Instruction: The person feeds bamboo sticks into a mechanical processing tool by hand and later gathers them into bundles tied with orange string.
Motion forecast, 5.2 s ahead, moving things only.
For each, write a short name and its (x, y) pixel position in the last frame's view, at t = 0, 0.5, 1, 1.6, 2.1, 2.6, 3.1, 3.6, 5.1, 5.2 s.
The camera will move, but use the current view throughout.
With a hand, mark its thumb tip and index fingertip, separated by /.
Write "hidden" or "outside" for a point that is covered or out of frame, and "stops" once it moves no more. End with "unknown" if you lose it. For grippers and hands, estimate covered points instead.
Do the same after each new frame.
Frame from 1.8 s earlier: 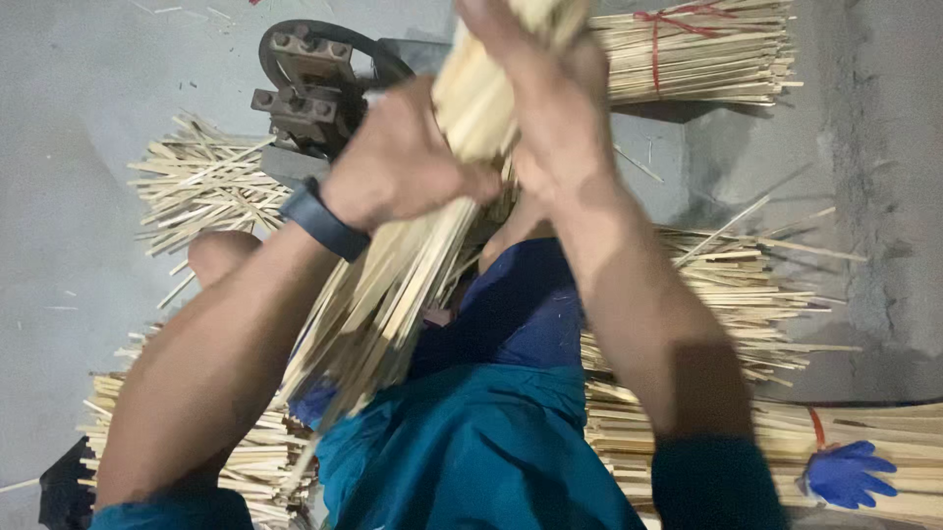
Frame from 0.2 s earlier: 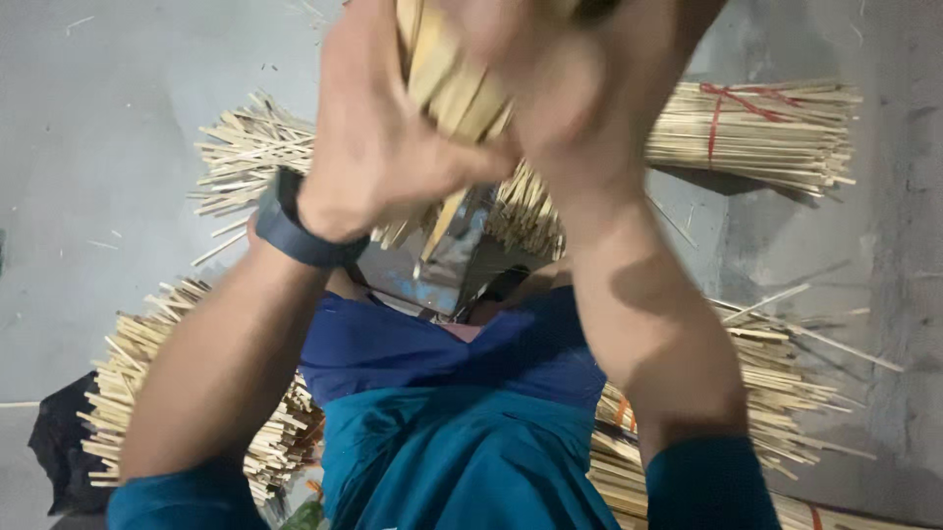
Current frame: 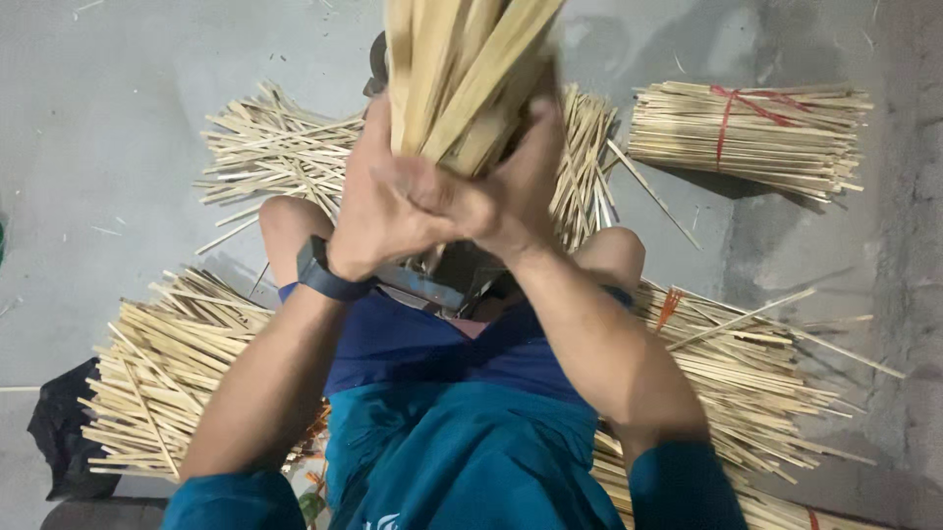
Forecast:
thick bundle of bamboo sticks: (454, 125) (419, 146) (386, 153) (517, 330) (525, 327) (528, 339) stops
single bamboo stick: hidden hidden hidden hidden hidden (556, 240) (534, 215) (549, 222) hidden hidden
single bamboo stick: hidden hidden hidden hidden hidden hidden hidden hidden (525, 207) (448, 178)
left hand: (478, 200)/(422, 87) (437, 232)/(394, 127) (479, 248)/(458, 197) (509, 322)/(522, 315) (505, 300)/(518, 298) (467, 341)/(468, 356) (324, 137)/(318, 134) (305, 106)/(311, 115) (301, 95)/(319, 112) (304, 94)/(321, 116)
right hand: (393, 173)/(466, 57) (373, 209)/(409, 108) (387, 240)/(438, 149) (498, 278)/(510, 264) (533, 277)/(533, 270) (575, 253)/(571, 244) (544, 224)/(535, 209) (559, 229)/(558, 221) (489, 219)/(485, 199) (493, 216)/(493, 193)

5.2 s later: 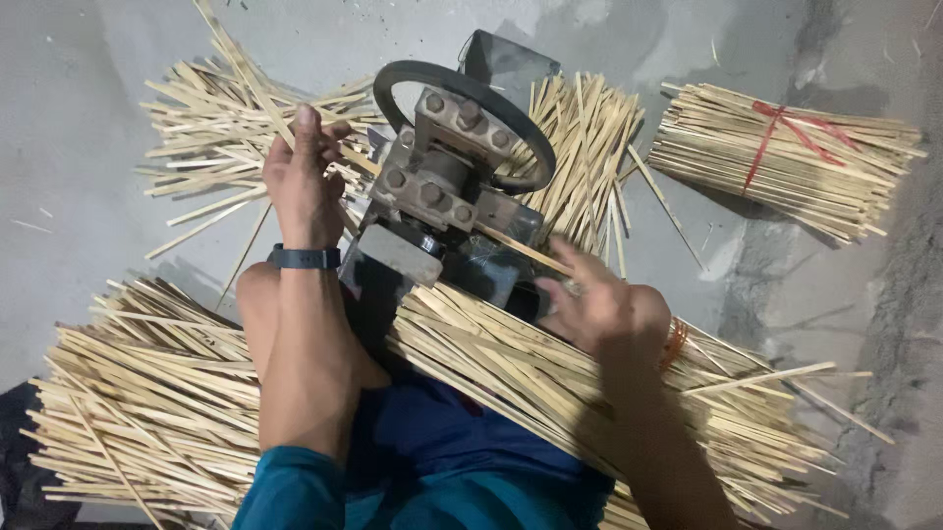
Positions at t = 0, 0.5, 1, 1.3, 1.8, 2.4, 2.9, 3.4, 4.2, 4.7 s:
fanned bunch of bamboo sticks: (274, 112) (270, 111) (242, 100) (272, 121) (260, 112) (247, 113) (267, 100) (267, 115) (259, 115) (248, 111)
single bamboo stick: (486, 231) (267, 102) hidden hidden hidden hidden hidden hidden hidden hidden
single bamboo stick: hidden hidden hidden (588, 286) (270, 106) hidden hidden hidden hidden hidden
single bamboo stick: hidden hidden hidden hidden (565, 330) (584, 278) (274, 108) hidden hidden hidden
single bamboo stick: hidden hidden hidden hidden hidden hidden (617, 303) (489, 231) hidden hidden
single bamboo stick: hidden hidden hidden hidden hidden hidden hidden hidden (503, 238) (273, 121)
left hand: (300, 105)/(321, 128) (266, 102)/(298, 106) (238, 99)/(275, 100) (283, 103)/(306, 121) (275, 99)/(304, 111) (275, 103)/(292, 124) (281, 105)/(307, 118) (300, 98)/(325, 118) (300, 102)/(304, 113) (278, 94)/(298, 113)
right hand: (539, 288)/(542, 259) (575, 348)/(579, 345) (620, 348)/(621, 346) (599, 288)/(597, 286) (541, 332)/(545, 324) (536, 275)/(534, 239) (637, 316)/(637, 316) (555, 302)/(566, 283) (572, 279)/(575, 277) (595, 333)/(594, 326)

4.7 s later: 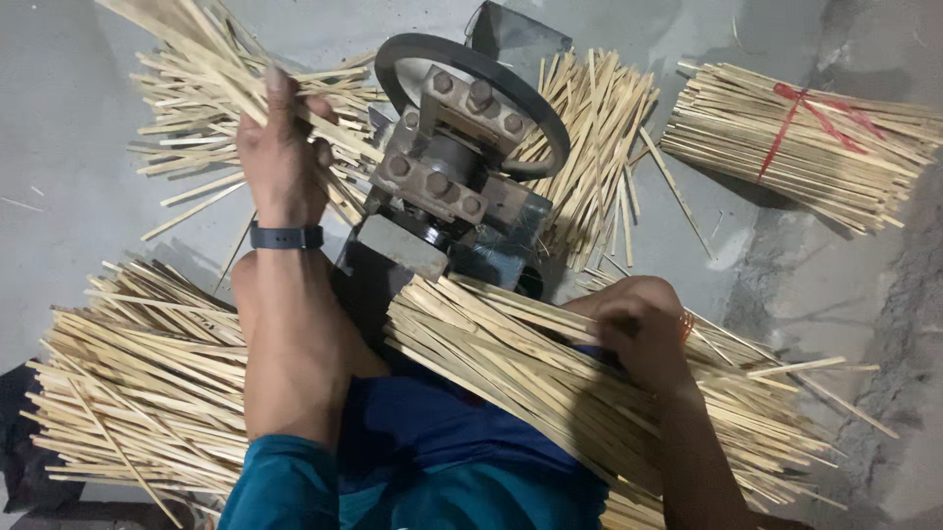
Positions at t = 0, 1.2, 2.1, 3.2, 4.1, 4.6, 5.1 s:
fanned bunch of bamboo sticks: (239, 88) (224, 80) (257, 91) (224, 87) (236, 89) (228, 88) (260, 91)
single bamboo stick: hidden hidden hidden hidden hidden (609, 283) (500, 227)
left hand: (270, 71)/(292, 92) (251, 76)/(278, 103) (313, 94)/(304, 104) (239, 66)/(265, 82) (273, 73)/(279, 94) (267, 74)/(276, 97) (309, 82)/(307, 93)
right hand: (597, 325)/(596, 318) (622, 323)/(620, 318) (579, 272)/(569, 260) (657, 309)/(655, 308) (579, 331)/(582, 324) (640, 303)/(640, 294) (572, 324)/(590, 327)

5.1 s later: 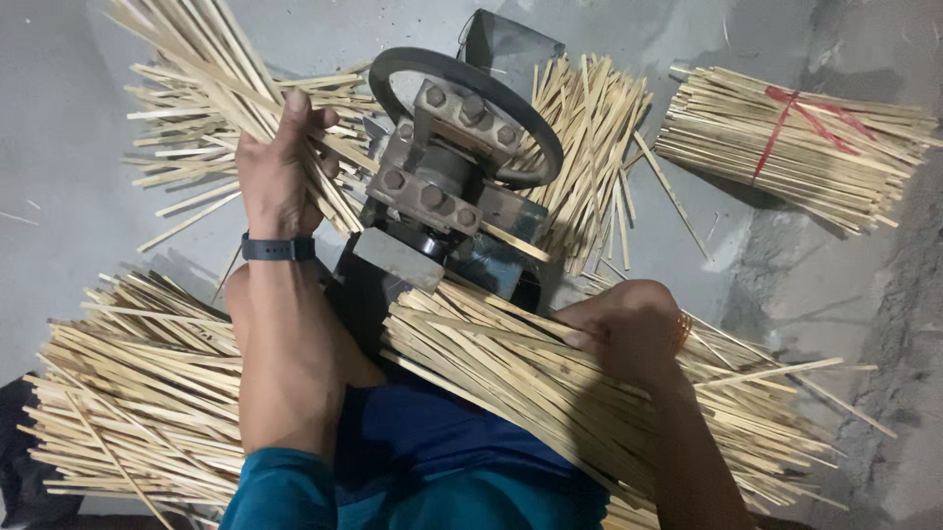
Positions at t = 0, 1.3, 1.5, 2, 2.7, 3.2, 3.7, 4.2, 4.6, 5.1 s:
fanned bunch of bamboo sticks: (248, 100) (211, 99) (203, 104) (235, 95) (228, 97) (211, 97) (193, 97) (232, 97) (225, 91) (245, 90)
single bamboo stick: hidden (594, 296) (587, 286) (295, 120) hidden hidden hidden hidden hidden hidden
single bamboo stick: hidden hidden hidden (550, 321) (538, 255) hidden hidden hidden hidden hidden
single bamboo stick: hidden hidden hidden hidden hidden hidden (597, 296) (575, 268) (550, 258) (343, 147)
left hand: (297, 90)/(296, 101) (249, 84)/(263, 108) (243, 85)/(253, 111) (295, 91)/(284, 93) (298, 100)/(274, 91) (262, 87)/(267, 104) (244, 86)/(244, 102) (311, 110)/(284, 97) (295, 100)/(272, 95) (312, 104)/(303, 98)
right hand: (569, 327)/(587, 329) (617, 317)/(616, 313) (602, 292)/(600, 296) (575, 324)/(578, 314) (598, 302)/(611, 282) (581, 347)/(577, 337) (640, 319)/(638, 312) (616, 307)/(612, 291) (618, 308)/(622, 296) (583, 315)/(596, 307)

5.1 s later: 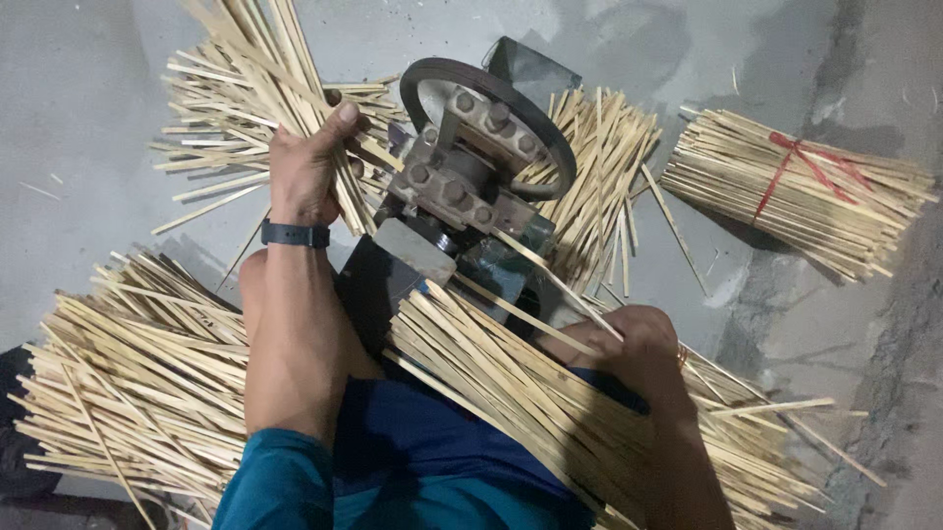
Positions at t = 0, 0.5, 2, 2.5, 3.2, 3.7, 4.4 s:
fanned bunch of bamboo sticks: (292, 91) (231, 100) (278, 93) (256, 98) (263, 92) (271, 103) (254, 95)
single bamboo stick: hidden hidden (571, 355) (584, 291) (323, 130) hidden hidden
single bamboo stick: hidden hidden hidden hidden (609, 312) (389, 164) hidden
left hand: (352, 108)/(342, 103) (279, 90)/(283, 108) (327, 99)/(330, 99) (304, 99)/(298, 103) (302, 95)/(303, 97) (334, 113)/(323, 106) (317, 106)/(299, 100)
right hand: (589, 329)/(602, 322) (624, 321)/(620, 324) (578, 366)/(583, 363) (576, 313)/(582, 301) (630, 330)/(626, 328) (571, 334)/(578, 319) (619, 313)/(622, 313)

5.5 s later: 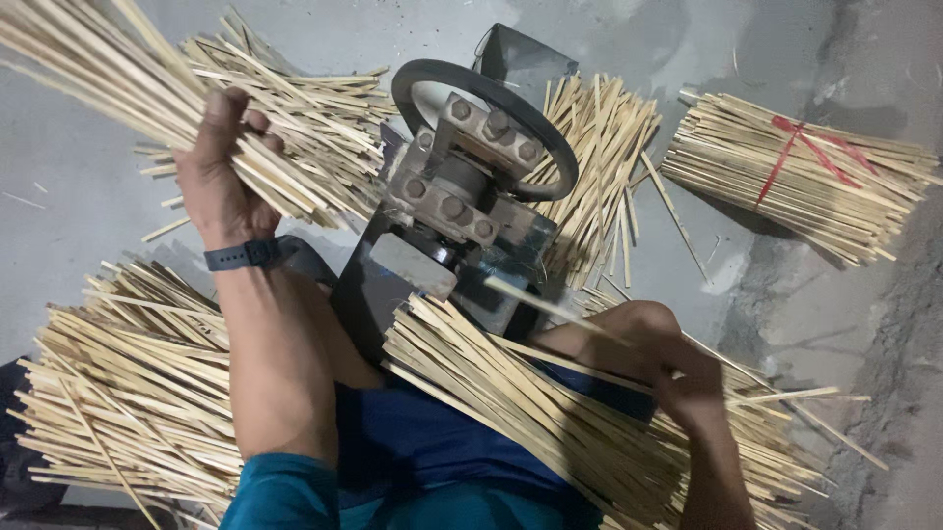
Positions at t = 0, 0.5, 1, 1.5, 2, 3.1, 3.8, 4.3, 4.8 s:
fanned bunch of bamboo sticks: (169, 103) (247, 88) (256, 80) (201, 89) (255, 80) (223, 41) (226, 49) (224, 48) (227, 59)
single bamboo stick: (611, 336) (590, 295) (395, 188) hidden hidden hidden hidden hidden hidden
single bamboo stick: hidden hidden hidden hidden hidden (582, 302) (580, 298) (580, 302) (506, 251)
left hand: (214, 97)/(218, 98) (320, 117)/(298, 107) (352, 145)/(346, 136) (293, 126)/(288, 126) (348, 140)/(350, 134) (331, 126)/(317, 117) (328, 122)/(306, 111) (331, 119)/(311, 107) (326, 130)/(309, 112)
right hand: (646, 357)/(643, 344) (611, 314)/(611, 305) (586, 296)/(602, 265) (620, 324)/(620, 315) (591, 312)/(592, 299) (586, 318)/(589, 299) (574, 305)/(578, 305) (581, 313)/(587, 308) (560, 290)/(570, 270)

